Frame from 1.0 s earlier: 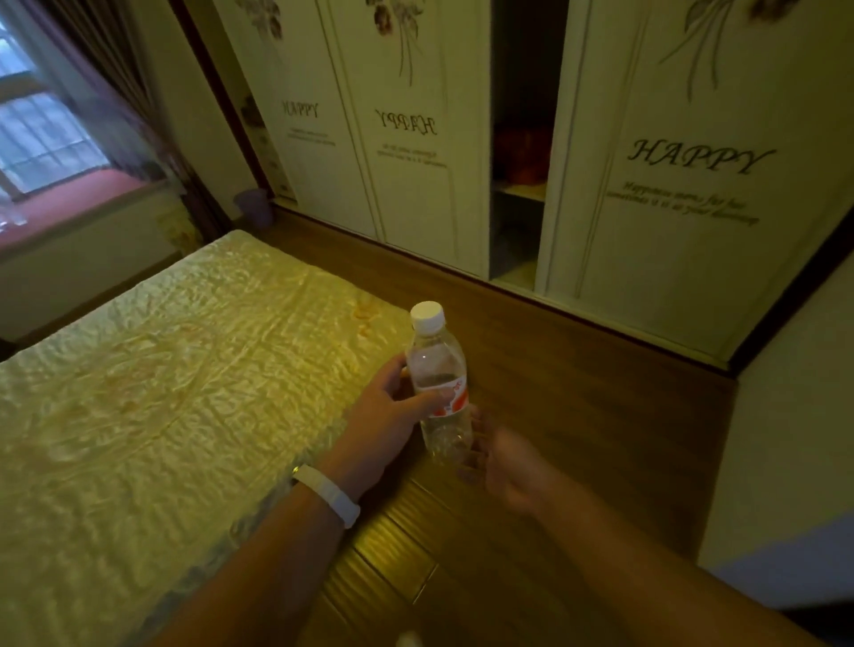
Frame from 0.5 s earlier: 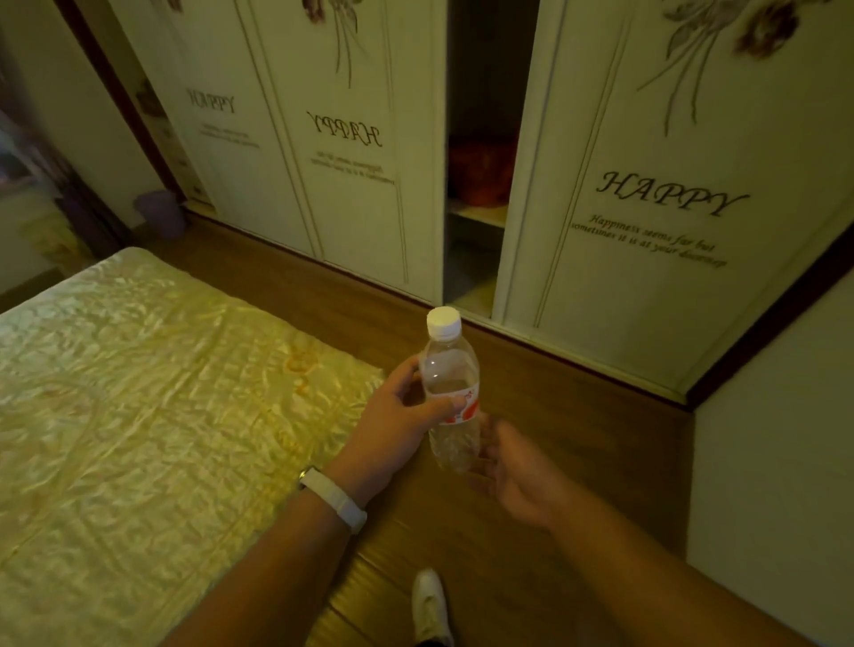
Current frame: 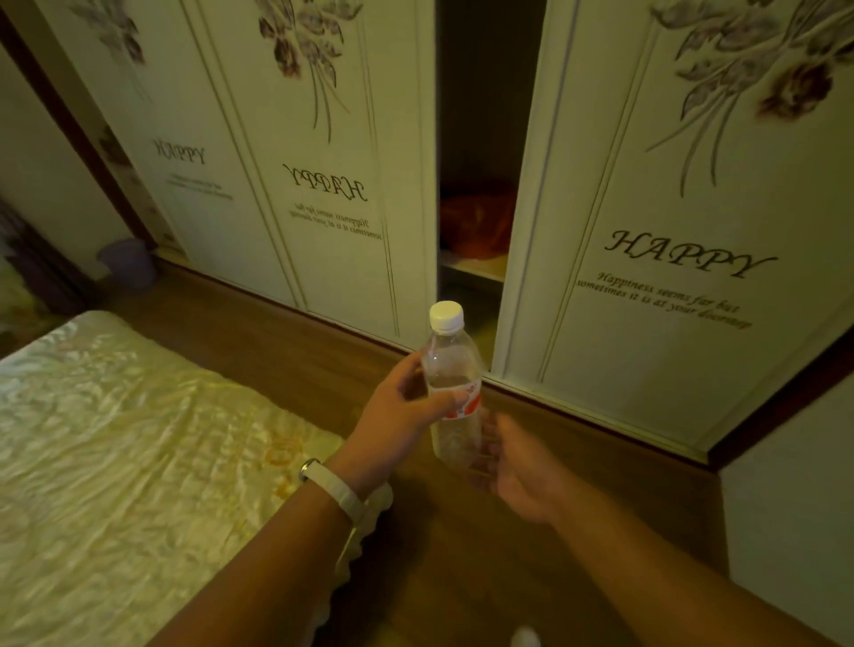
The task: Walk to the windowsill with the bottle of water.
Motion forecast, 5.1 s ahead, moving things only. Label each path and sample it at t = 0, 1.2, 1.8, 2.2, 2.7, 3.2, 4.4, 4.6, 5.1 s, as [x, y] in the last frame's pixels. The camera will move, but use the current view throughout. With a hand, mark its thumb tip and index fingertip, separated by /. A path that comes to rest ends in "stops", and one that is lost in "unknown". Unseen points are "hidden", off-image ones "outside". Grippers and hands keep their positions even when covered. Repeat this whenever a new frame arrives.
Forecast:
clear plastic water bottle with white cap and red label: [454, 387] [406, 189] [296, 147] [240, 151] [197, 129] [164, 133] [44, 130] [32, 118] outside
left hand: [463, 396]/[451, 353] [411, 188]/[402, 177] [301, 145]/[291, 138] [246, 147]/[233, 144] [203, 129]/[191, 121] [169, 131]/[157, 126] [47, 126]/[35, 128] [36, 115]/[24, 116] outside
right hand: [479, 416]/[458, 422] [421, 218]/[412, 230] [317, 176]/[310, 187] [261, 178]/[255, 190] [215, 161]/[212, 168] [185, 162]/[182, 170] [69, 148]/[66, 154] [56, 138]/[54, 145] [19, 133]/[18, 140]

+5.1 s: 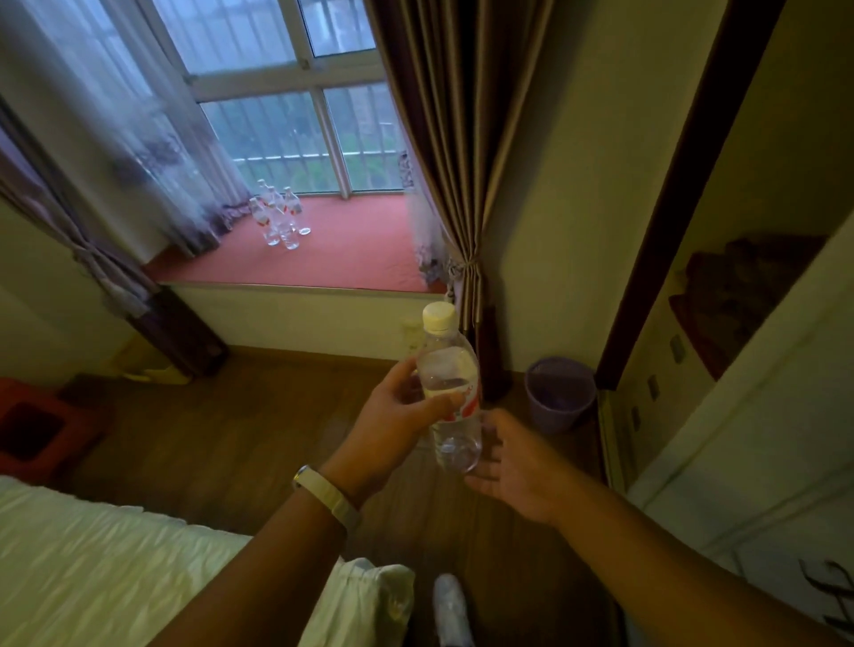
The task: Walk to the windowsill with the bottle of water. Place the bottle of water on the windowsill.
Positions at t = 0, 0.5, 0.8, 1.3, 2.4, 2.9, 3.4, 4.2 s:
clear plastic water bottle with white cap and red label: [450, 390] [362, 276] [303, 246] [244, 223] [134, 190] [155, 185] [187, 188] [241, 226]
left hand: [456, 401]/[445, 357] [362, 276]/[361, 262] [306, 243]/[303, 234] [247, 221]/[241, 212] [137, 189]/[135, 182] [154, 185]/[159, 180] [186, 188]/[192, 187] [237, 226]/[240, 217]
right hand: [477, 417]/[464, 422] [388, 299]/[386, 314] [333, 269]/[330, 284] [271, 242]/[271, 258] [165, 212]/[171, 225] [181, 207]/[182, 215] [211, 213]/[211, 220] [239, 233]/[250, 233]

